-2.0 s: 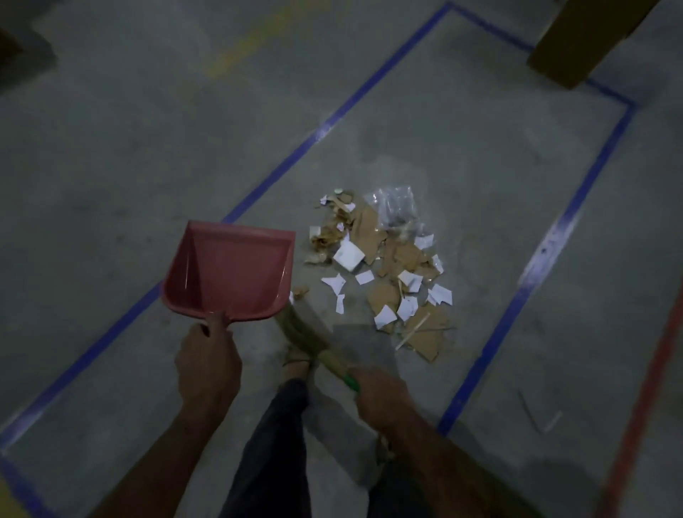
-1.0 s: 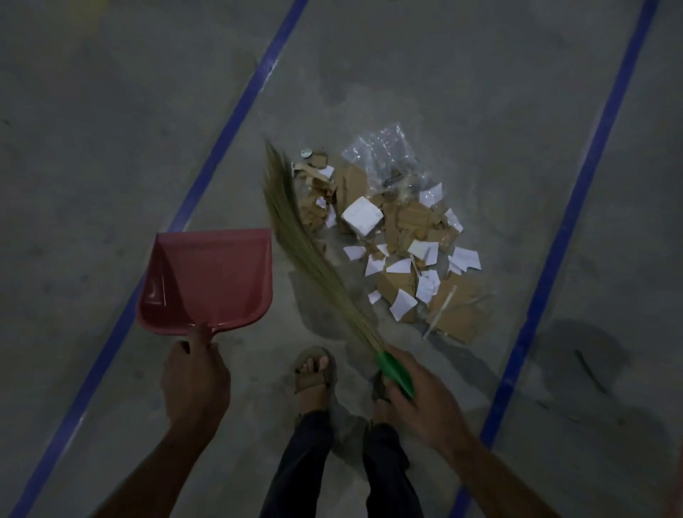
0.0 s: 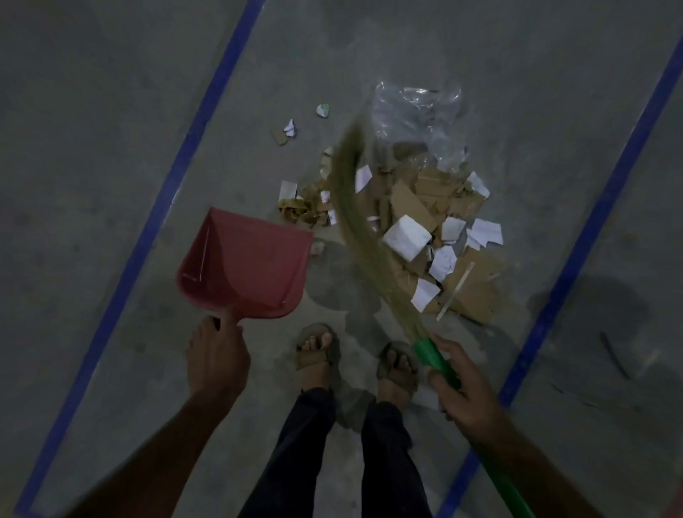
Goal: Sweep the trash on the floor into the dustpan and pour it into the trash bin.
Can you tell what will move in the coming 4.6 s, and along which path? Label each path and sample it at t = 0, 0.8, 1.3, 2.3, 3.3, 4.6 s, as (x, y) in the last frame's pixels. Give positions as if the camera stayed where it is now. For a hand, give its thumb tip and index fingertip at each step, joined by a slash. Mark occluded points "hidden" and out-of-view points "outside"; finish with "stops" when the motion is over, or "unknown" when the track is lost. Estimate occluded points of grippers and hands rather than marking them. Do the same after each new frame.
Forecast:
red plastic dustpan: (246, 266) (250, 285) (281, 283) (347, 251) outside hidden
grass broom with green handle: (390, 283) (390, 331) (437, 247) (396, 269) outside hidden
pile of cardboard and paper scraps: (416, 224) (416, 226) (418, 233) (427, 241) (439, 249) (439, 249)
clear plastic bag: (416, 120) (400, 128) stops
white square foam piece: (407, 237) (405, 240) (404, 245) (436, 244) hidden (454, 164)
left hand: (234, 338)/(236, 317) (235, 354)/(235, 338) (256, 325)/(261, 310) (338, 281)/(340, 265) outside unknown
right hand: (429, 368)/(425, 340) (448, 431)/(445, 397) (479, 359)/(484, 321) (440, 354)/(438, 327) outside unknown

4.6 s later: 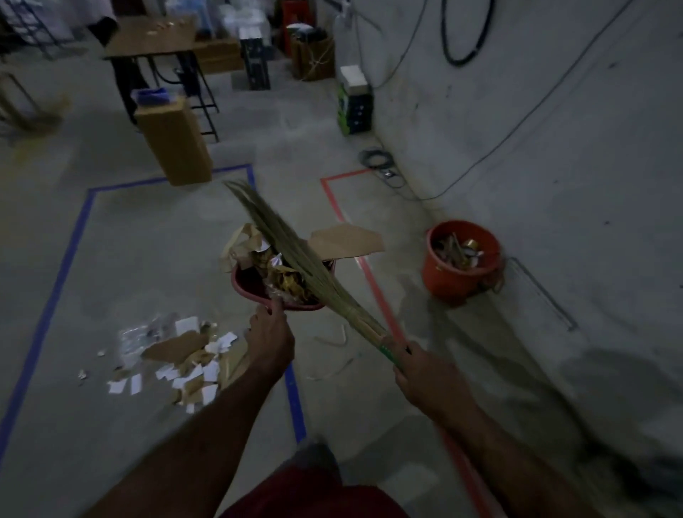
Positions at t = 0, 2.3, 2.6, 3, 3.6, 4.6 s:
red plastic dustpan: (277, 280) (467, 220) (470, 219) (463, 219) (460, 222) (251, 446)
grass broom with green handle: (326, 286) (524, 226) (517, 223) (522, 228) (500, 211) (324, 331)
left hand: (280, 323)/(277, 300) (486, 227)/(474, 232) (478, 226)/(470, 226) (468, 237)/(460, 229) (479, 254)/(466, 245) (309, 493)/(288, 485)
right hand: (396, 375)/(386, 341) (571, 254)/(569, 251) (558, 244)/(561, 246) (567, 265)/(567, 256) (555, 247)/(544, 231) (396, 342)/(378, 323)

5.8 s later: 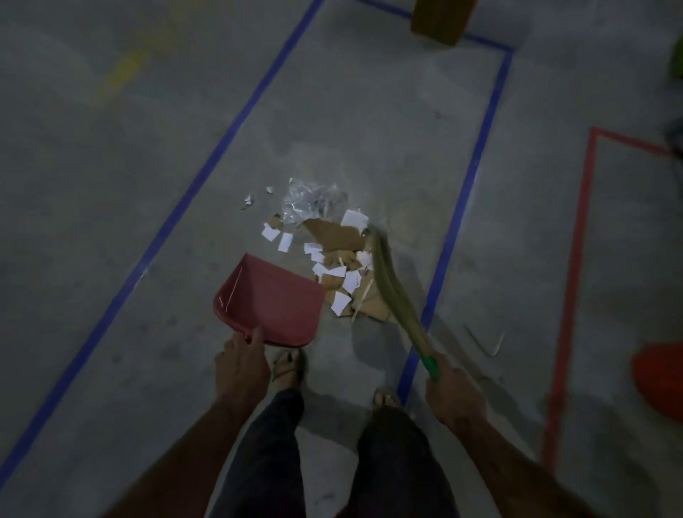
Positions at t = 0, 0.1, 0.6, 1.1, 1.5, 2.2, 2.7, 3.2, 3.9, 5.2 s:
red plastic dustpan: (270, 302) (268, 300) (289, 287) (267, 293) (267, 297) (237, 319) (256, 317) (291, 299) (312, 295) (286, 347)
grass broom with green handle: (403, 308) (406, 308) (361, 311) (373, 324) (355, 312) (305, 307) (329, 297) (353, 274) (336, 290) (358, 444)
pile of cardboard and paper scraps: (341, 265) (341, 265) (339, 267) (331, 266) (320, 261) (322, 257) (329, 256) (331, 259) (332, 263) hidden
large pointed cardboard piece: (335, 235) (335, 235) (335, 235) (335, 235) (322, 219) stops
left hand: (251, 373)/(254, 350) (248, 361)/(252, 341) (274, 318)/(274, 309) (255, 327)/(255, 318) (257, 329)/(256, 321) (227, 353)/(225, 345) (242, 346)/(242, 338) (275, 320)/(278, 312) (307, 322)/(309, 311) (278, 429)/(275, 398)
right hand: (432, 376)/(436, 352) (421, 369)/(426, 350) (367, 358)/(374, 344) (380, 383)/(387, 367) (372, 372)/(376, 352) (335, 348)/(337, 332) (370, 356)/(367, 335) (388, 308)/(390, 302) (356, 339)/(357, 326) outside

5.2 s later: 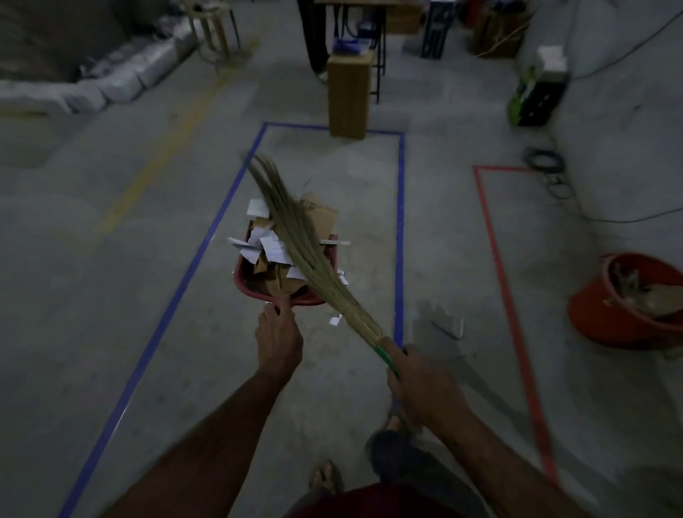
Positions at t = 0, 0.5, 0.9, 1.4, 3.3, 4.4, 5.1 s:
red plastic dustpan: (283, 271) (424, 264) (587, 264) outside outside outside (599, 288)
grass broom with green handle: (323, 280) (490, 285) (679, 289) outside outside outside (649, 256)
left hand: (288, 321)/(283, 305) (422, 318)/(419, 298) (584, 315)/(577, 296) outside outside outside (631, 354)/(616, 335)
right hand: (388, 368)/(383, 335) (569, 398)/(555, 355) outside outside outside outside outside

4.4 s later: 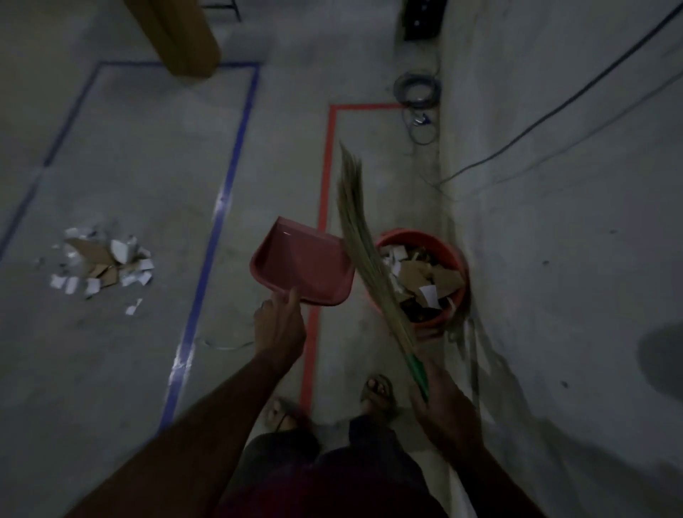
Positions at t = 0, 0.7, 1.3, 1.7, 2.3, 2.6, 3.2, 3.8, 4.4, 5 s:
red plastic dustpan: (303, 263) outside outside outside outside outside outside outside outside outside
grass broom with green handle: (379, 283) (35, 339) outside outside outside outside outside (33, 227) (29, 241) (42, 256)
pile of cardboard and paper scraps: (105, 267) (105, 267) (105, 267) (105, 267) (105, 267) (105, 267) (85, 270) (109, 272) (84, 272) (98, 275)
clear plastic bag: (83, 241) (83, 241) (83, 241) (83, 241) (83, 241) (83, 241) (83, 241) (79, 216) (35, 237) (52, 257)
white square foam piece: (121, 251) (121, 251) (121, 251) (121, 251) (121, 251) (121, 251) (121, 251) (121, 251) (69, 255) (69, 251)
large pointed cardboard piece: (92, 252) (92, 252) (92, 252) (92, 252) (92, 252) (92, 252) (92, 252) (86, 247) (57, 260) (76, 272)
left hand: (291, 316)/(291, 296) outside outside outside outside outside outside outside outside outside
right hand: (412, 383)/(419, 352) (137, 415)/(129, 377) outside outside outside outside outside (47, 247)/(54, 234) (35, 270)/(38, 255) (62, 268)/(65, 263)

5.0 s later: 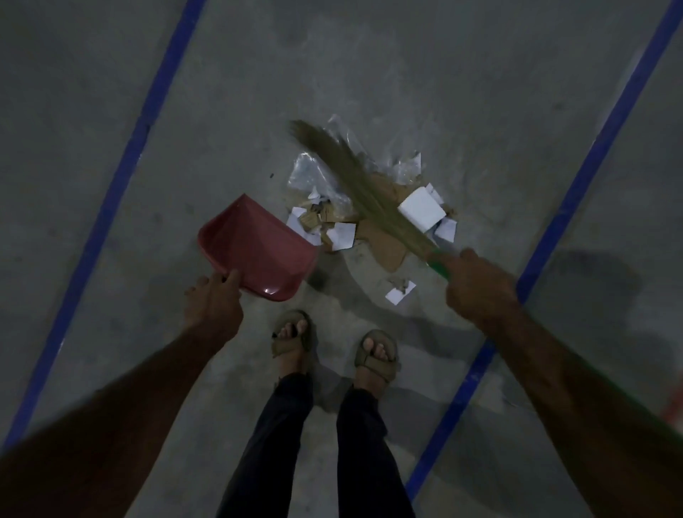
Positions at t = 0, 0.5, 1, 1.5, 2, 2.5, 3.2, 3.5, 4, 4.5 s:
red plastic dustpan: (257, 249) (266, 245) (266, 235) (280, 230) (343, 247) (340, 261) (346, 338) (326, 439) hidden hidden
grass broom with green handle: (379, 208) (435, 252) (428, 238) (450, 256) (419, 262) (384, 304) (419, 438) outside hidden hidden
pile of cardboard and paper scraps: (368, 219) (374, 229) (368, 226) (372, 226) (385, 228) (398, 232) (408, 245) stops
clear plastic bag: (326, 171) (342, 178) (342, 178) (342, 178) (372, 174) (347, 190) (302, 159) stops
white square foam piece: (422, 209) (429, 218) (429, 218) (414, 231) (403, 243) (417, 264) hidden hidden hidden hidden
large pointed cardboard piece: (384, 235) (390, 244) (390, 244) (390, 244) (388, 254) (397, 284) (432, 348) (449, 418) outside hidden
left hand: (233, 297)/(235, 282) (235, 287)/(244, 268) (225, 259)/(233, 247) (240, 252)/(249, 239) (319, 276)/(322, 262) (327, 298)/(329, 287) (324, 412)/(329, 390) outside/(309, 492) outside unknown
right hand: (453, 278)/(440, 256) (471, 373)/(482, 329) (451, 313)/(458, 280) (461, 334)/(475, 299) (427, 337)/(428, 307) (396, 385)/(409, 352) outside outside unknown

